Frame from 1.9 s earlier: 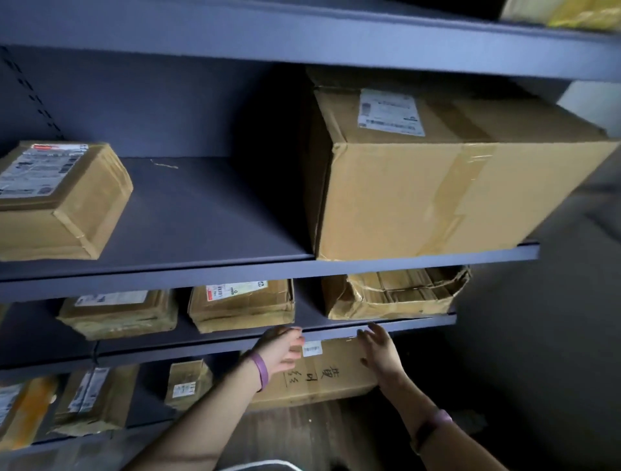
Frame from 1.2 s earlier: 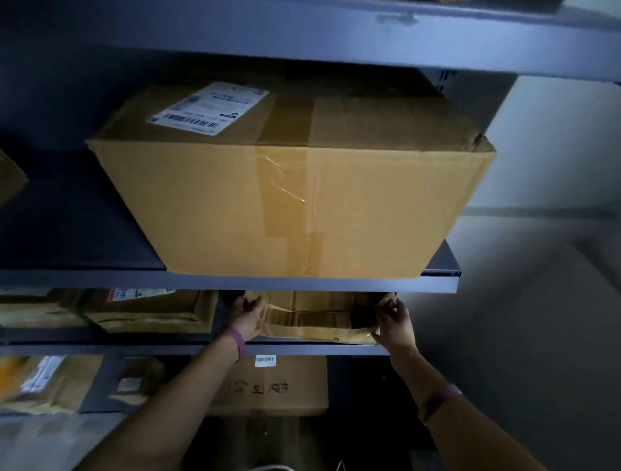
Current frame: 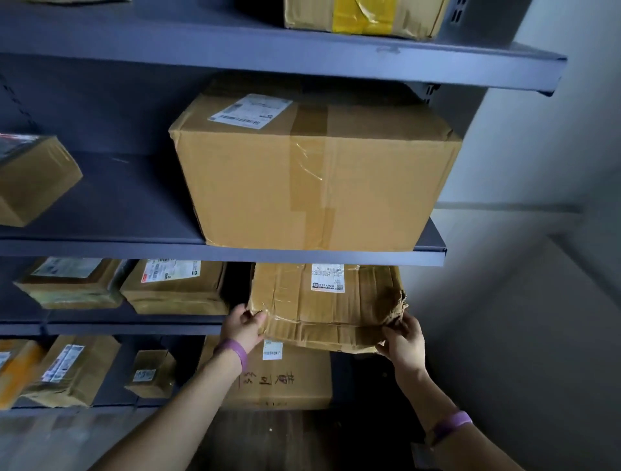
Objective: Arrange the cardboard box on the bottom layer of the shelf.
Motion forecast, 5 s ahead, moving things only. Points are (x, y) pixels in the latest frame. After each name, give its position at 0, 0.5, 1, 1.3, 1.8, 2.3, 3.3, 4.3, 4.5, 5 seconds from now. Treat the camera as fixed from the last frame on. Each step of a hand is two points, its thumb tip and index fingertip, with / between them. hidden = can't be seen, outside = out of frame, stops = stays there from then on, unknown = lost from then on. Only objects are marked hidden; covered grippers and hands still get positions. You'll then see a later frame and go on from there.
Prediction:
crumpled flat cardboard box: (327, 303) (325, 303) (334, 292) (334, 292) hidden hidden hidden hidden hidden hidden
left hand: (264, 313)/(262, 309) (275, 289)/(266, 288) (204, 311)/(205, 306) outside outside outside outside outside outside outside
right hand: (386, 329)/(391, 315) (382, 295)/(381, 284) (287, 306)/(290, 297) (82, 344)/(93, 324) outside outside outside outside outside outside

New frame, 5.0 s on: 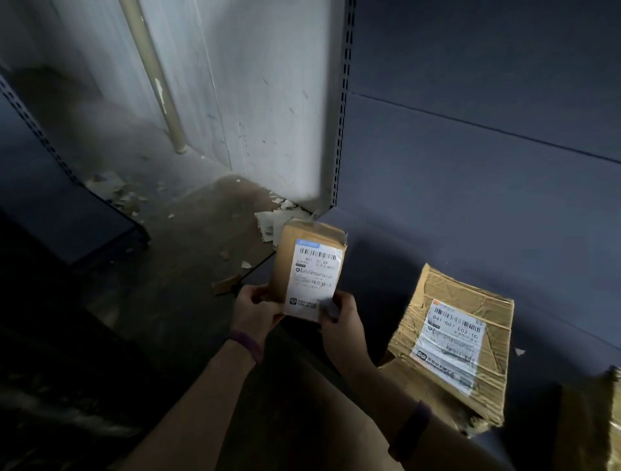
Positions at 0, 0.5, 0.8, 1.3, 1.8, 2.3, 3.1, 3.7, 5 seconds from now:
small box with blue-marked white label: (309, 271) (307, 276) (314, 285) (307, 284) (307, 284) (307, 284) (307, 284) (307, 284) hidden
wrinkled box with torn corner: (451, 348) (451, 348) (451, 348) (439, 342) (446, 290) (437, 290) (406, 313) stops
box with handwritten yellowish label: (594, 422) (594, 422) (594, 422) (594, 422) (594, 422) (594, 422) outside outside (544, 400)
left hand: (286, 308)/(274, 288) (275, 293)/(266, 276) (281, 288)/(261, 271) (415, 303)/(401, 284) (427, 307)/(415, 292) (418, 294)/(414, 284) outside/(614, 398) outside outside
right hand: (321, 308)/(326, 293) (311, 308)/(319, 302) (315, 318)/(320, 305) (492, 331)/(500, 316) (508, 321)/(502, 304) (503, 314)/(496, 300) outside outside unknown

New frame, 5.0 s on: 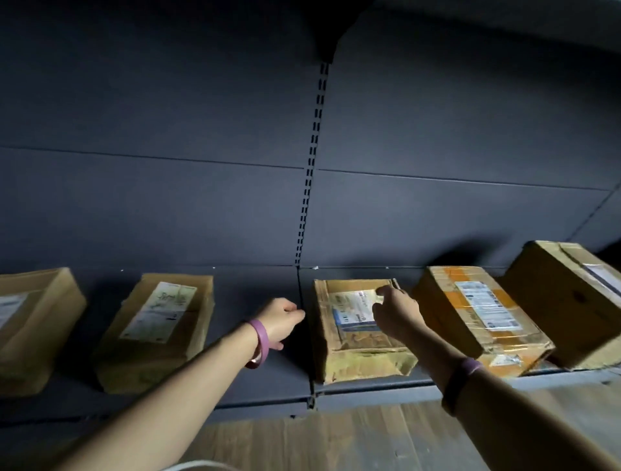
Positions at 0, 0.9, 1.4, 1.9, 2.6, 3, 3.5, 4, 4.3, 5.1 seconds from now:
square box with blue and yellow label: (361, 326) (370, 298) (361, 306) (344, 320) stops
box with orange tape: (480, 319) (480, 319) (480, 319) (480, 319) (446, 325) (462, 298) (473, 308) (464, 315) stops
tall box with dark center seam: (568, 301) (568, 301) (568, 301) (568, 301) (568, 301) (568, 301) (568, 301) (568, 301) (568, 301) (588, 295)
left hand: (303, 309)/(302, 308) (334, 320)/(332, 309) (332, 312)/(334, 308) (394, 284)/(393, 275) (469, 316)/(461, 316) (481, 319)/(468, 306) (477, 308)/(470, 298) (514, 280)/(506, 270) (585, 283)/(556, 278) outside/(600, 296)
right hand: (381, 305)/(378, 292) (427, 324)/(426, 306) (420, 315)/(410, 306) (441, 296)/(432, 299) (508, 313)/(498, 315) (524, 316)/(527, 303) (528, 303)/(521, 305) (559, 279)/(553, 289) outside outside

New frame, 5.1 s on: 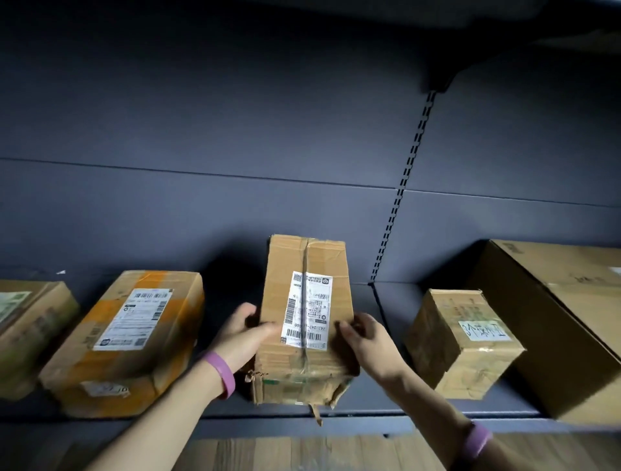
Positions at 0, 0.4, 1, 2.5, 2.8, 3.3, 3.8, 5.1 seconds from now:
tall box with dark center seam: (305, 316) (302, 297) (309, 327) (309, 327) (309, 327) (309, 327) (309, 327) hidden
little box with Chinese text sticker: (463, 340) (463, 340) (463, 340) (462, 318) (449, 336) stops
large box with Chinese handwriting: (558, 316) (558, 316) (558, 316) (558, 316) (558, 316) (558, 316) (558, 316) (598, 306)
left hand: (284, 324)/(271, 317) (274, 330)/(261, 313) (298, 288)/(297, 271) (462, 333)/(456, 317) (449, 326)/(436, 318) (563, 274)/(568, 268) outside/(583, 280) outside/(582, 298)
right hand: (340, 324)/(340, 325) (338, 329)/(343, 314) (377, 299)/(377, 311) (514, 322)/(503, 322) (490, 320)/(473, 324) (619, 291)/(598, 284) outside outside

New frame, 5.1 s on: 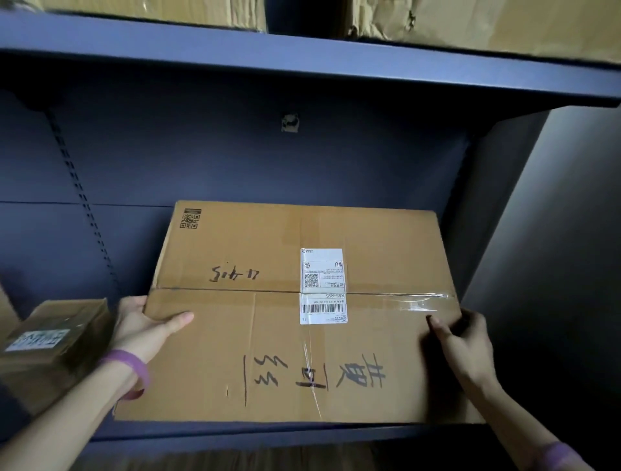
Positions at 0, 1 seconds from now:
large box with Chinese handwriting: (306, 313) (300, 332)
left hand: (194, 319)/(163, 304) (223, 291)/(202, 283)
right hand: (431, 315)/(452, 312) (390, 290)/(402, 285)

